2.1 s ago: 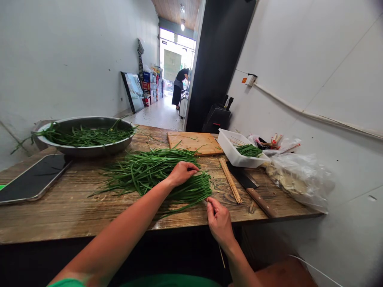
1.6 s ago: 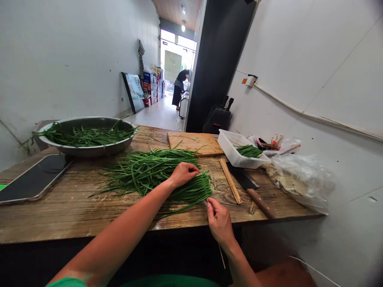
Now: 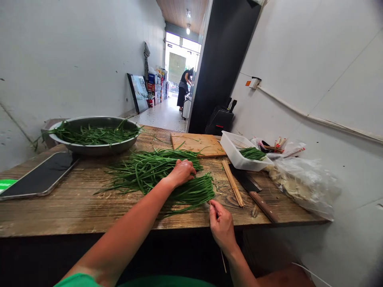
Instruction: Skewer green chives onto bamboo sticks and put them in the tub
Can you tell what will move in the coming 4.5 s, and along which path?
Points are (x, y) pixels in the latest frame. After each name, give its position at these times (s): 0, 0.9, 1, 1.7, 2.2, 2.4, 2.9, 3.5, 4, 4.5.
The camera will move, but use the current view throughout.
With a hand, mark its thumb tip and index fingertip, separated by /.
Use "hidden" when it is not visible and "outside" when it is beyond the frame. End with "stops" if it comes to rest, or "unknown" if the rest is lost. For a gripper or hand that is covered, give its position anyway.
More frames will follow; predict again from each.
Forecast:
left hand: (194, 177)/(195, 176) (197, 171)/(201, 169) (196, 170)/(200, 168) (197, 161)/(199, 156) (197, 164)/(197, 165) (197, 165)/(198, 165) (199, 173)/(201, 174) stops

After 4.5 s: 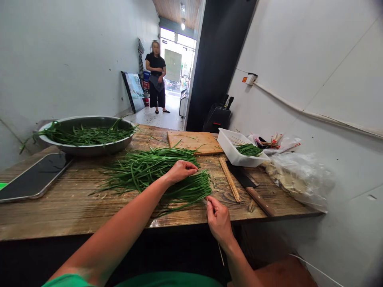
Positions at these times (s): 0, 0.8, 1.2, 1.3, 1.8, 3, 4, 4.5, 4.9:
bamboo skewer of green chives: (191, 187) (192, 186) (191, 187) (192, 187) (194, 187) (198, 141) (204, 212) (205, 193) (202, 190)
left hand: (197, 171)/(198, 172) (198, 167)/(197, 171) (200, 172)/(198, 177) (200, 173)/(197, 177) (198, 180)/(196, 179) (204, 170)/(169, 138) (208, 188)/(207, 187) (206, 174)/(203, 173) (206, 169)/(203, 170)
right hand: (209, 203)/(204, 197) (210, 203)/(204, 198) (210, 203)/(203, 200) (210, 203)/(203, 201) (214, 197)/(206, 197) (226, 162)/(215, 163) (225, 240)/(218, 235) (228, 207)/(221, 206) (224, 199)/(218, 198)

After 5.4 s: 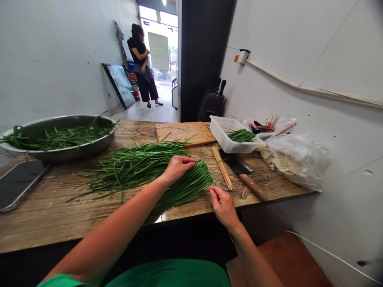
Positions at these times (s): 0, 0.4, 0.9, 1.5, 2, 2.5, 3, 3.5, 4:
bamboo skewer of green chives: (190, 184) (191, 184) (190, 184) (194, 195) (194, 184) stops
left hand: (195, 164)/(196, 163) (195, 164)/(197, 163) (191, 166)/(195, 164) (189, 168)/(188, 168) (196, 167)/(199, 163) (197, 161)/(199, 166) (198, 164)/(201, 163) stops
right hand: (212, 192)/(206, 190) (211, 192)/(205, 190) (214, 195)/(208, 193) (219, 213)/(213, 208) (216, 193)/(210, 193) stops

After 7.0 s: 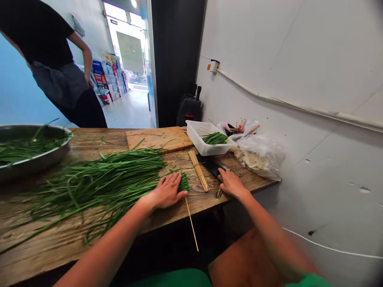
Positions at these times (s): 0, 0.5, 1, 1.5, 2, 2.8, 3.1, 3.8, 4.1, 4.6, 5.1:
bamboo skewer of green chives: (174, 187) (173, 188) (169, 189) (167, 190) (165, 190) (167, 193) (167, 186) (173, 187) (171, 189) (167, 187) (163, 191)
cleaver with wooden handle: (214, 169) (215, 175) (197, 182) (196, 184) (191, 177) (205, 169) (210, 174) (227, 175) (206, 181) (205, 180) (199, 184)
right hand: (223, 183)/(220, 172) (229, 197)/(226, 185) (210, 205)/(207, 194) (207, 204)/(205, 200) (201, 195)/(202, 193) (215, 189)/(215, 190) (219, 197)/(217, 196) (232, 205)/(231, 204) (217, 210)/(216, 207) (218, 205)/(218, 207) (212, 204)/(213, 206)

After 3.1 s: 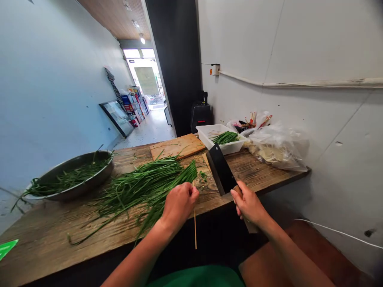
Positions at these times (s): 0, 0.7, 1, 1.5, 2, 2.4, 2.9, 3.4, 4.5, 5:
bamboo skewer of green chives: (180, 183) (188, 185) (188, 186) (186, 186) (184, 190) (183, 189) (181, 186) (174, 191) stops
cleaver with wooden handle: (223, 171) (237, 171) (216, 179) (214, 178) (208, 181) (208, 181) (205, 165) (235, 173) (215, 168) (215, 168)
bunch of chive trimmings: hidden hidden hidden hidden hidden hidden (218, 184) (218, 179) (209, 181) (203, 179)
left hand: (194, 188)/(192, 198) (179, 197)/(179, 210) (195, 200)/(188, 183) (201, 188)/(198, 177) (201, 186)/(199, 176) (201, 186)/(200, 179) (199, 189)/(195, 175) (178, 227)/(188, 218) (163, 230)/(174, 223) (158, 228)/(171, 219)
right hand: (232, 191)/(231, 192) (245, 198)/(246, 198) (230, 203)/(229, 201) (230, 199)/(230, 200) (225, 198)/(225, 200) (224, 195)/(225, 197) (217, 177)/(218, 177) (255, 193)/(250, 184) (214, 181)/(214, 177) (204, 185)/(205, 185)

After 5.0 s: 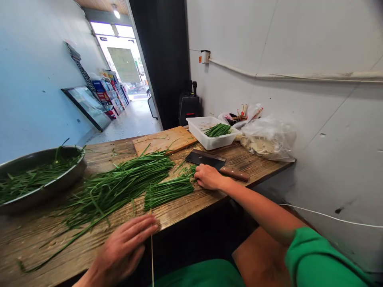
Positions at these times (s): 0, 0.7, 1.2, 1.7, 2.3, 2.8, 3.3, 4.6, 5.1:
bamboo skewer of green chives: (168, 191) (168, 191) (168, 191) (168, 191) (168, 191) (168, 191) (165, 194) (225, 102) (211, 121)
bunch of chive trimmings: (196, 175) (196, 176) (195, 175) (196, 175) (203, 177) stops
left hand: (148, 234)/(163, 222) (189, 188)/(187, 173) (189, 188)/(189, 177) (189, 188)/(188, 176) (190, 188)/(189, 176) (148, 203)/(148, 189) (124, 227)/(126, 212) (150, 192)/(145, 177) unknown
right hand: (198, 180)/(198, 180) (190, 174)/(191, 174) (190, 169)/(191, 170) (188, 173)/(190, 175) (194, 165)/(199, 168) (165, 256)/(161, 262) (177, 245)/(178, 246) (247, 125)/(242, 129) (237, 124)/(235, 128)

